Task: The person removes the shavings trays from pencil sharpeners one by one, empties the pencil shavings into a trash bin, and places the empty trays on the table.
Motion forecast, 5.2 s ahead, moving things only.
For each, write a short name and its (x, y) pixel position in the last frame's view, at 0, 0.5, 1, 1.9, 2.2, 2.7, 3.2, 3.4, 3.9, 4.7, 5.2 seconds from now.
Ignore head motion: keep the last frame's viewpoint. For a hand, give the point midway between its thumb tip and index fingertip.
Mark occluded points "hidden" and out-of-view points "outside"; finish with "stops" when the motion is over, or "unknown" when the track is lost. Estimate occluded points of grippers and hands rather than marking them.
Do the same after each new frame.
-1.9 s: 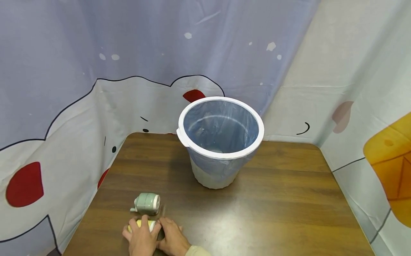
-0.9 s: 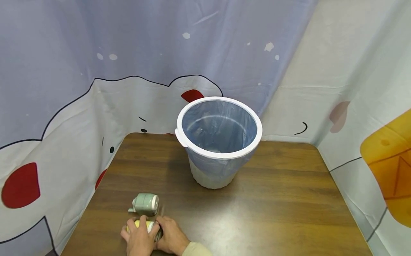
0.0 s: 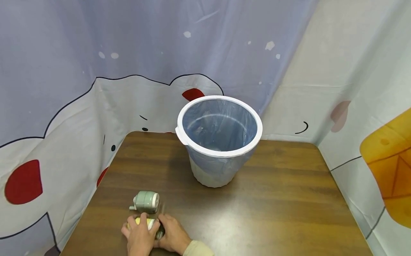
translucent yellow shavings tray: (160, 231) (160, 231) (161, 232) (166, 234) (169, 235) (178, 238) (184, 236) (188, 236) (196, 234) (211, 226) (218, 224)
left hand: (152, 217) (152, 217) (152, 217) (152, 216) (152, 215) (152, 217) (152, 216) (152, 216) (151, 216) (151, 215) (152, 207)
right hand: (152, 232) (153, 232) (155, 232) (166, 233) (172, 234) (179, 236) (187, 234) (191, 233) (199, 232) (214, 225) (220, 223)

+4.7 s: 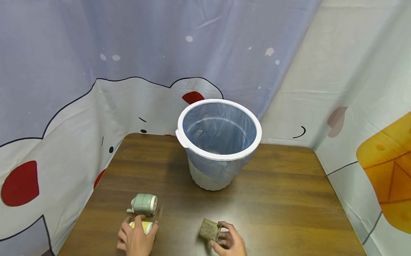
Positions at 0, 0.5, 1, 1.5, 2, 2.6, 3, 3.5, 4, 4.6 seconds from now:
translucent yellow shavings tray: (210, 230) (216, 227) (218, 228) (221, 227) (225, 224) (223, 220) stops
left hand: (149, 218) (151, 210) (156, 192) (163, 180) (171, 170) (179, 157) (182, 148) (183, 142) (183, 135) (186, 133)
right hand: (213, 228) (219, 226) (219, 226) (223, 226) (227, 223) (226, 220) stops

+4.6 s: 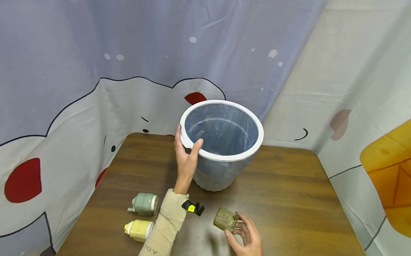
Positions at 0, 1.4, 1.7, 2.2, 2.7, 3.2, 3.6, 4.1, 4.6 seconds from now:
translucent yellow shavings tray: (225, 220) (239, 203) (245, 196) (245, 192) (248, 185) (246, 180) (245, 175) (245, 162) (243, 154)
right hand: (229, 220) (242, 203) (248, 198) (249, 194) (252, 188) (250, 182) (249, 176) (249, 165) (247, 158)

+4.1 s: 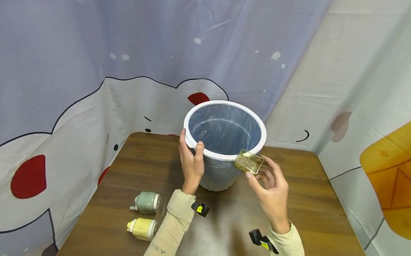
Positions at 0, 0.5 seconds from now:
translucent yellow shavings tray: (249, 162) (246, 154)

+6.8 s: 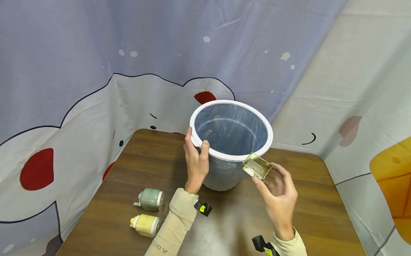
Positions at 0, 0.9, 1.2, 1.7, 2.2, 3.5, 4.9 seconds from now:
translucent yellow shavings tray: (257, 167) (241, 190) (232, 196) (217, 209) (203, 220) (198, 223) (196, 225)
right hand: (260, 171) (244, 191) (234, 198) (216, 204) (200, 215) (193, 219) (197, 214)

